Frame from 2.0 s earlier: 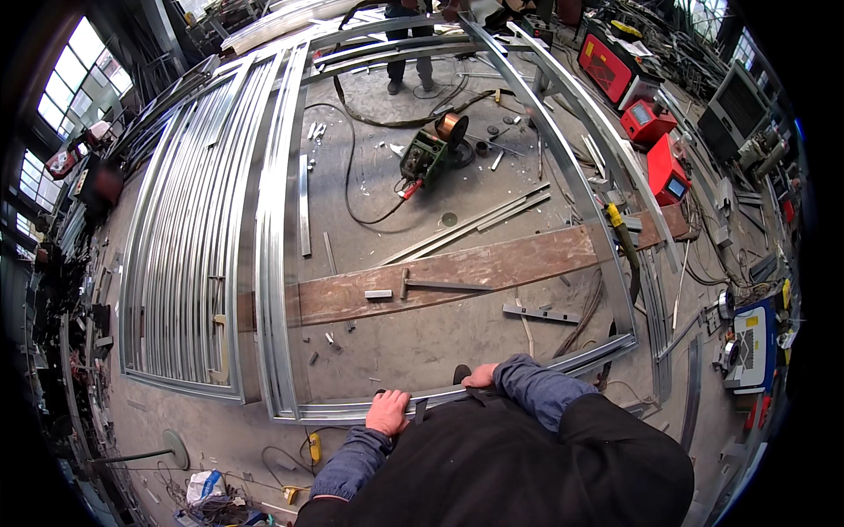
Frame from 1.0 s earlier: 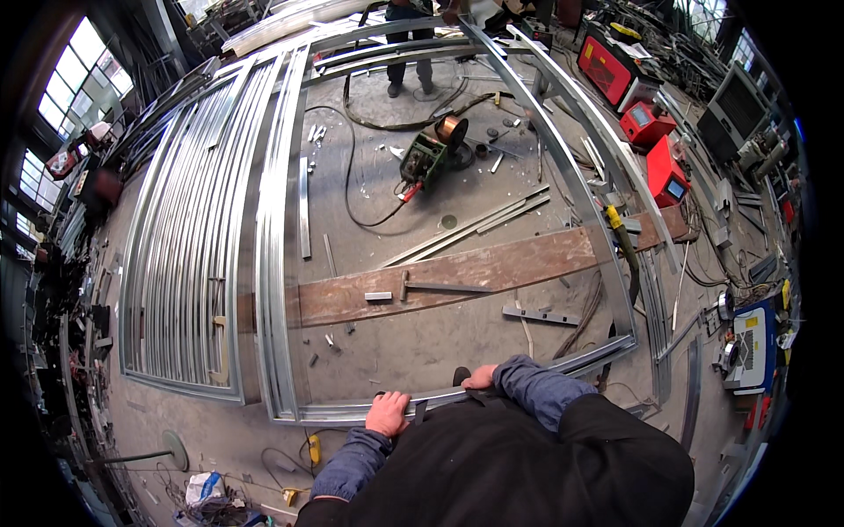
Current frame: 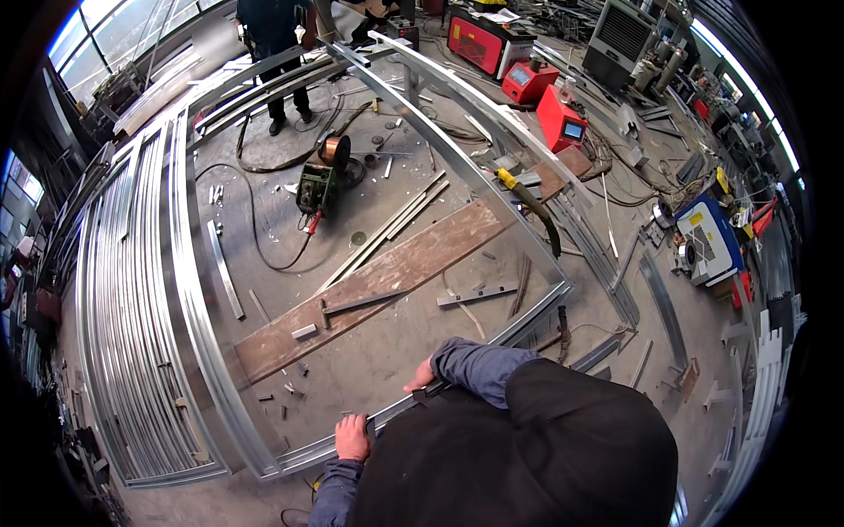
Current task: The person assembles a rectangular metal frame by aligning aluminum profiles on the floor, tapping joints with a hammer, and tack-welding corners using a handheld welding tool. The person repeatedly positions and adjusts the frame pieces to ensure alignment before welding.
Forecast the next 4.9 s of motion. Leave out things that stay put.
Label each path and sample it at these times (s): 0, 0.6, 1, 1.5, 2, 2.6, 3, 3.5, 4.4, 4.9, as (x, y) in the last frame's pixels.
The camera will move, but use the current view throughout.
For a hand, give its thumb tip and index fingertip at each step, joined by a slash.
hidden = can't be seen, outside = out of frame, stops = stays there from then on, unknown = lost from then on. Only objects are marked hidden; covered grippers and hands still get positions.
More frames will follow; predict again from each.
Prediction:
long flat silver metal profile: (419, 398) (398, 399) (363, 418) (311, 451) (213, 444) (171, 437) (163, 414) (160, 373) (165, 379) (165, 379)
left hand: (365, 428)/(366, 417) (378, 430)/(368, 417) (379, 425)/(363, 410) (343, 488)/(315, 449) (352, 515)/(305, 512) (273, 487)/(236, 484) (249, 461)/(216, 458) (226, 426)/(195, 425) (347, 440)/(343, 429) (344, 444)/(344, 432)
right hand: (402, 393)/(418, 386) (432, 394)/(425, 382) (438, 384)/(418, 370) (398, 401)/(356, 385) (295, 440)/(265, 459) (208, 428)/(200, 432) (275, 434)/(252, 429) (396, 416)/(397, 396) (401, 410)/(401, 403) (435, 390)/(436, 381)

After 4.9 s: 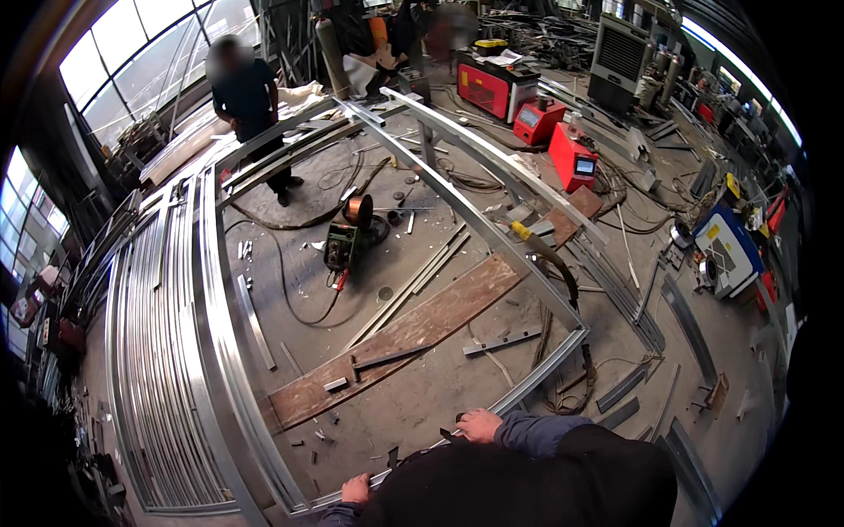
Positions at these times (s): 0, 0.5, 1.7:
right hand: (460, 436)/(461, 427) (468, 423)/(470, 419) (476, 420)/(483, 413)

